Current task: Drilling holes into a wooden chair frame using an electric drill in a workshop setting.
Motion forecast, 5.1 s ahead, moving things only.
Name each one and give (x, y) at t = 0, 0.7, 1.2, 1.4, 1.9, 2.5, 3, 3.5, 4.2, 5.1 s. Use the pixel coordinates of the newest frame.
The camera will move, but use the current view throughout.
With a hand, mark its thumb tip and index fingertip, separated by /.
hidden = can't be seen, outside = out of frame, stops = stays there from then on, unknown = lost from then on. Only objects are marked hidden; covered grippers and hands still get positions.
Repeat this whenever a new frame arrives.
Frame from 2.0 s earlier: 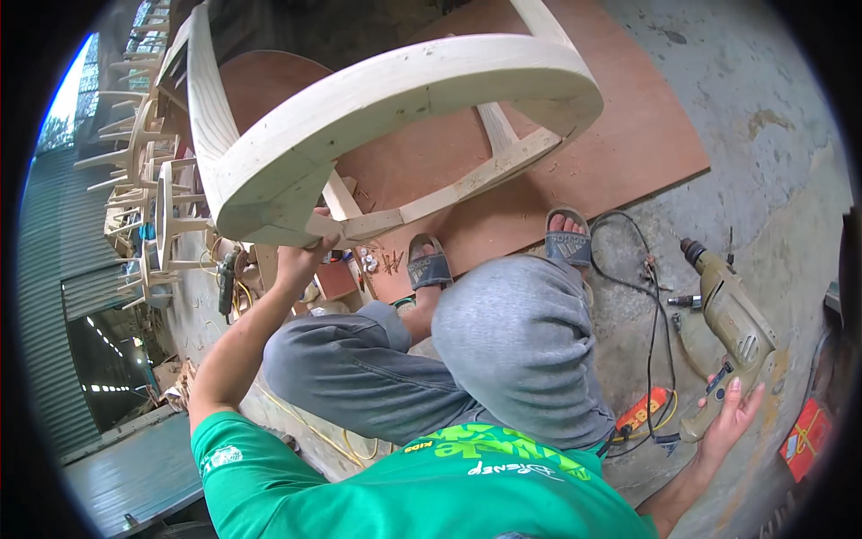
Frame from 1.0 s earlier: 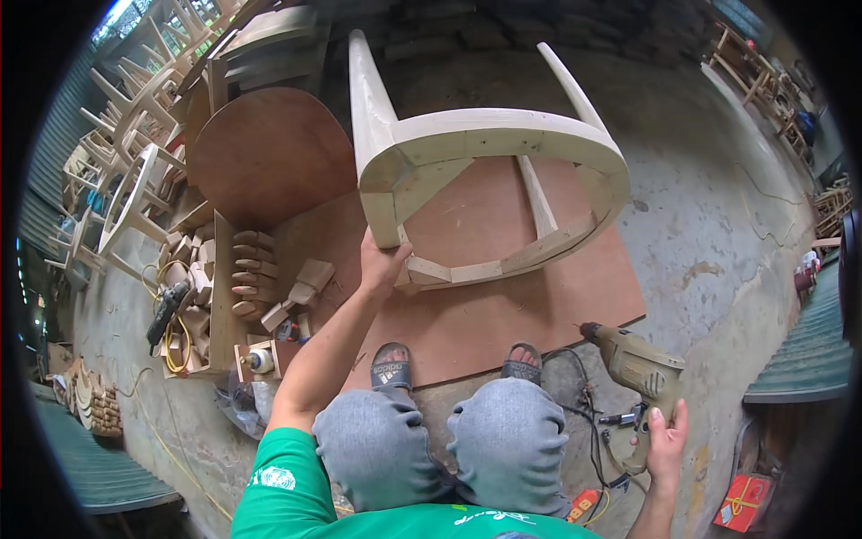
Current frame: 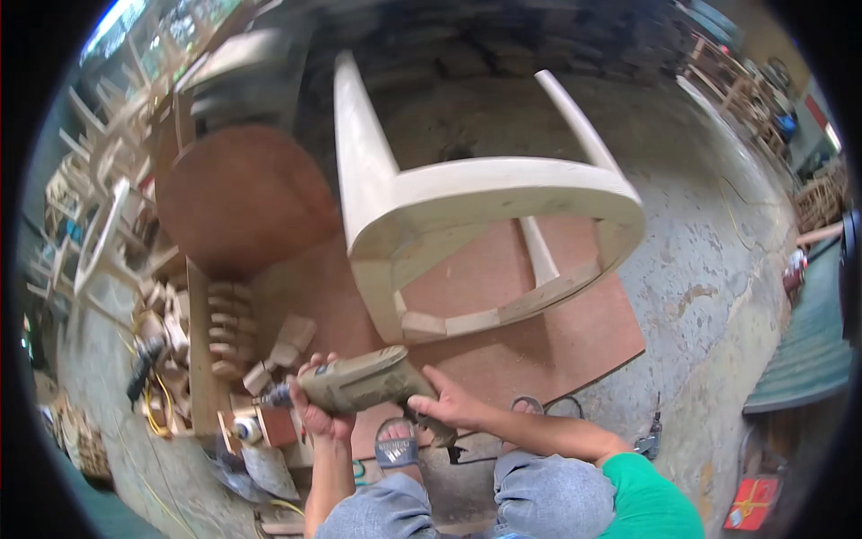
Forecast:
khaki electric drill: (361, 381) (389, 413) (405, 434) (413, 437) (418, 433) (414, 433) (408, 432) (415, 444) (436, 413) (451, 376)
silver twist drill bit: (257, 400) (252, 390) (293, 397) (307, 391) (314, 381) (310, 386) (303, 409) (314, 416) (293, 418) (265, 418)
drill bit with orange collar: hidden (302, 425) (302, 425) (302, 425) (302, 425) (302, 425) (302, 425) (302, 425) (302, 425) (324, 373)
left hand: (286, 384)/(306, 367) (296, 395)/(328, 373) (344, 393)/(352, 395) (358, 394)/(363, 398) (363, 389)/(368, 390) (361, 393)/(366, 396) (335, 396)/(347, 397) (338, 412)/(351, 407) (313, 426)/(307, 427) (330, 372)/(334, 367)
right hand: (410, 403)/(413, 380) (460, 453)/(438, 426) (464, 434)/(457, 427) (468, 438)/(463, 431) (472, 436)/(468, 428) (466, 435)/(467, 431) (457, 431)/(457, 429) (465, 446)/(462, 441) (486, 448)/(466, 410) (497, 426)/(477, 395)

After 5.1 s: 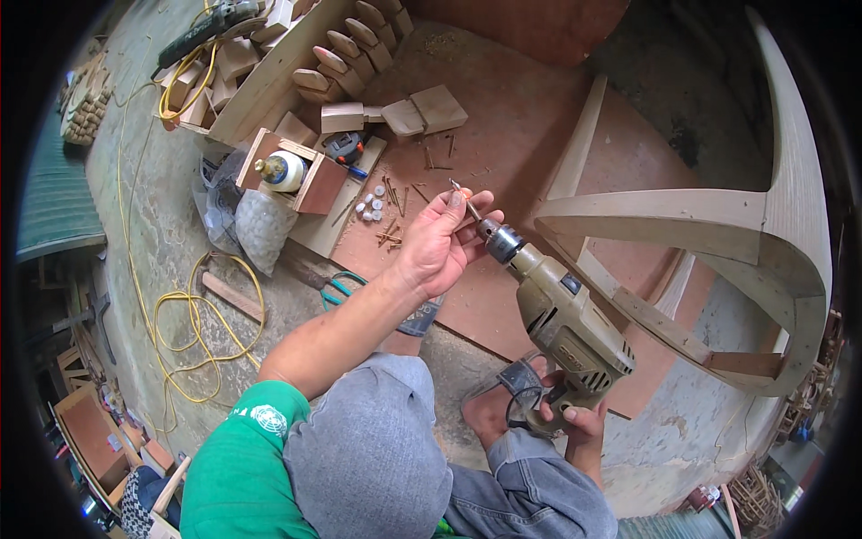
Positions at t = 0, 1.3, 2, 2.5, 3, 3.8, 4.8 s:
khaki electric drill: (568, 321) (555, 315) (519, 332) (503, 348) (504, 343) (503, 344) (504, 366)
drill bit with orange collar: (465, 198) (484, 165) (493, 180) (476, 179) (479, 188) (477, 196) (494, 218)
left hand: (456, 195)/(467, 194) (469, 154)/(508, 167) (461, 158)/(512, 184) (446, 161)/(493, 194) (450, 169)/(494, 198) (466, 194)/(508, 191) (503, 280)/(515, 277)
right hand: (570, 412)/(566, 357) (532, 385)/(571, 356) (518, 364)/(514, 328) (508, 384)/(522, 342) (508, 371)/(539, 370) (511, 378)/(537, 374) (513, 404)/(536, 398)

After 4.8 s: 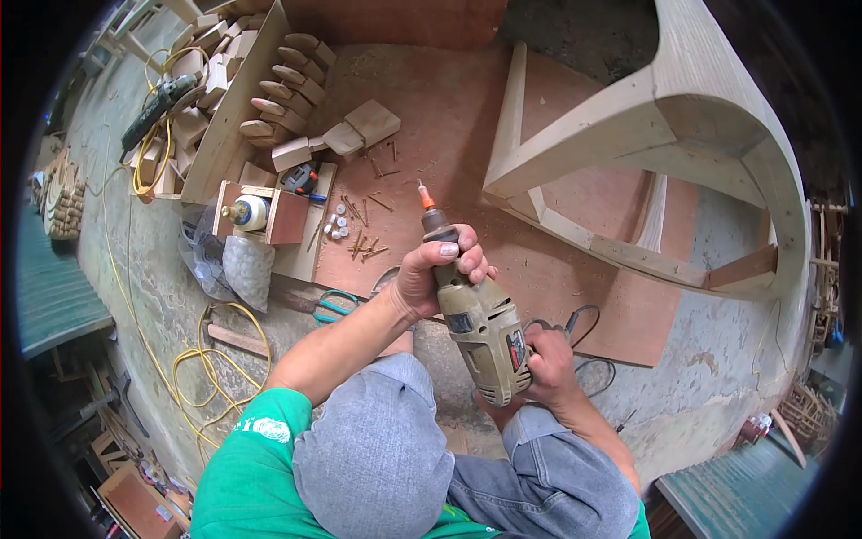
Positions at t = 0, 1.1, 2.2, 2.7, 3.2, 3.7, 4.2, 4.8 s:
pale wooden chair frame: (667, 135) (667, 135) (667, 135) (617, 88) (619, 88) (622, 90) stops
khaki electric drill: (482, 334) (598, 330) (647, 245) (644, 241) (638, 236) (633, 238) (636, 241) (650, 250)
drill bit with orange collar: (426, 198) (576, 229) (579, 214) (586, 209) (575, 207) (575, 211) (573, 211) (579, 198)
left hand: (447, 250)/(461, 245) (590, 244)/(594, 263) (502, 182)/(477, 144) (543, 145)/(546, 127) (555, 145)/(549, 121) (550, 141)/(547, 120) (557, 140)/(551, 118) (563, 144)/(555, 118)
right hand: (511, 373)/(530, 360) (586, 394)/(611, 348) (665, 268)/(650, 261) (656, 261)/(649, 256) (650, 256)/(644, 256) (645, 260)/(640, 257) (643, 271)/(640, 253) (670, 291)/(659, 266)

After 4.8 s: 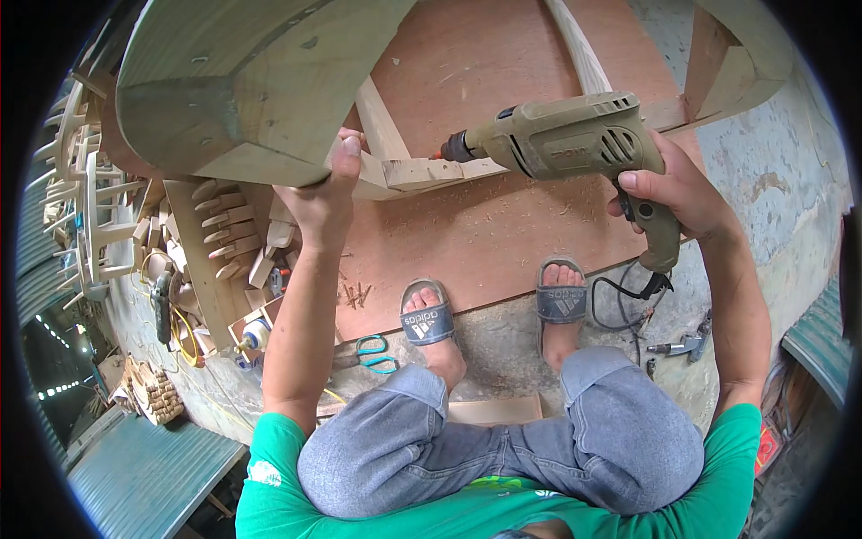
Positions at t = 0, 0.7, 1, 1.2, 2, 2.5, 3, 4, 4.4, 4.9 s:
pale wooden chair frame: (290, 67) (293, 73) (292, 71) (297, 69) (302, 68) (324, 58) (321, 60) (306, 81) (310, 72) (346, 73)
khaki electric drill: (572, 137) (562, 154) (559, 149) (563, 139) (546, 138) (555, 133) (562, 148) (539, 143) (535, 140) (649, 199)
drill bit with orange collar: (436, 156) (435, 168) (431, 167) (436, 165) (424, 169) (429, 168) (419, 166) (405, 172) (405, 172) (500, 159)
left hand: (354, 140)/(330, 126) (354, 141)/(332, 127) (353, 140)/(333, 128) (350, 146)/(332, 133) (348, 149)/(331, 137) (349, 152)/(337, 143) (348, 147)/(339, 139) (346, 147)/(338, 143) (344, 144)/(335, 139) (348, 179)/(349, 135)
right hand: (623, 178)/(609, 142) (614, 200)/(600, 151) (610, 191)/(599, 148) (612, 164)/(600, 141) (579, 161)/(587, 157) (612, 159)/(595, 137) (622, 182)/(601, 150) (578, 166)/(588, 165) (580, 155)/(577, 150) (705, 274)/(687, 226)

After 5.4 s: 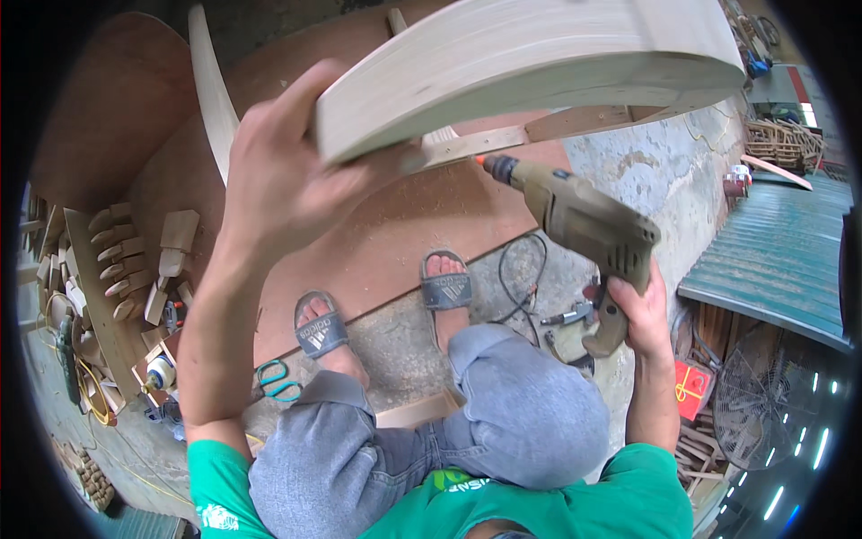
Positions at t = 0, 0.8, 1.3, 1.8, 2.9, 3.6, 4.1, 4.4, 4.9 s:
pale wooden chair frame: (498, 74) (555, 94) (502, 119) (435, 192) (453, 208) (425, 204) (420, 203) (408, 203) (414, 210)
khaki electric drill: (590, 222) (559, 183) (537, 141) (501, 162) (542, 128) (514, 137) (514, 134) (489, 136) (470, 165)
drill bit with orange collar: (481, 160) hidden hidden hidden (474, 171) (432, 175) (431, 170) hidden hidden
left hand: (413, 154)/(375, 96) (516, 133)/(457, 81) (564, 136)/(507, 81) (558, 136)/(514, 77) (555, 112)/(501, 50) (560, 112)/(495, 56) (559, 111)/(494, 55) (546, 110)/(491, 59) (557, 127)/(513, 70)
right hand: (611, 280)/(615, 246) (576, 214)/(576, 196) (528, 158)/(544, 139) (519, 153)/(517, 134) (567, 150)/(567, 130) (540, 152)/(547, 146) (544, 154)/(545, 143) (513, 155)/(518, 138) (496, 162)/(495, 134)

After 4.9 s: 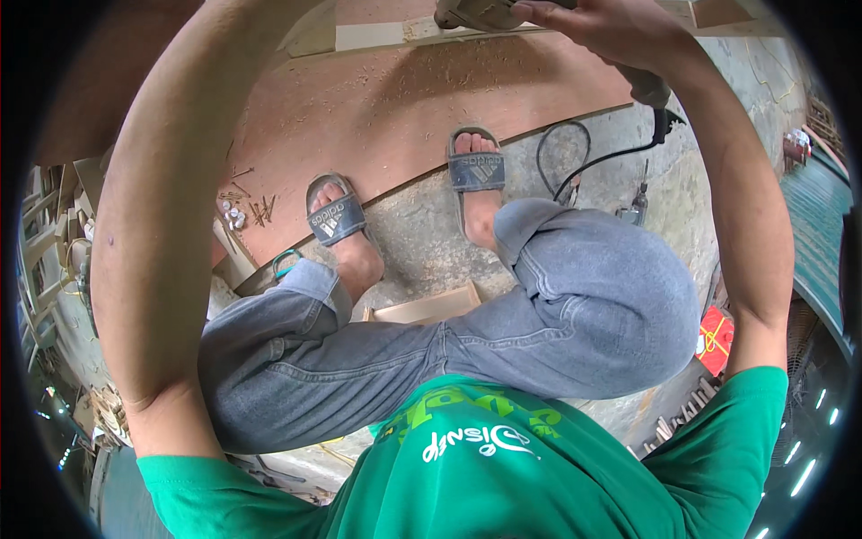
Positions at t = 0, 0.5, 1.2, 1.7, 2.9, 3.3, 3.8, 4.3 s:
pale wooden chair frame: (397, 34) (414, 40) (491, 17) (485, 15) (507, 21) (512, 20) hidden hidden
khaki electric drill: (492, 13) outside (640, 10) (621, 10) (593, 17) outside (689, 189) (654, 286)
drill bit with orange collar: hidden hidden (547, 13) hidden hidden hidden (602, 121) (623, 213)
right hand: (523, 9)/outside (505, 5)/outside (663, 35)/(673, 44) (640, 31)/(650, 26) (614, 6)/outside (607, 12)/outside (703, 248)/(719, 224) (647, 332)/(668, 324)

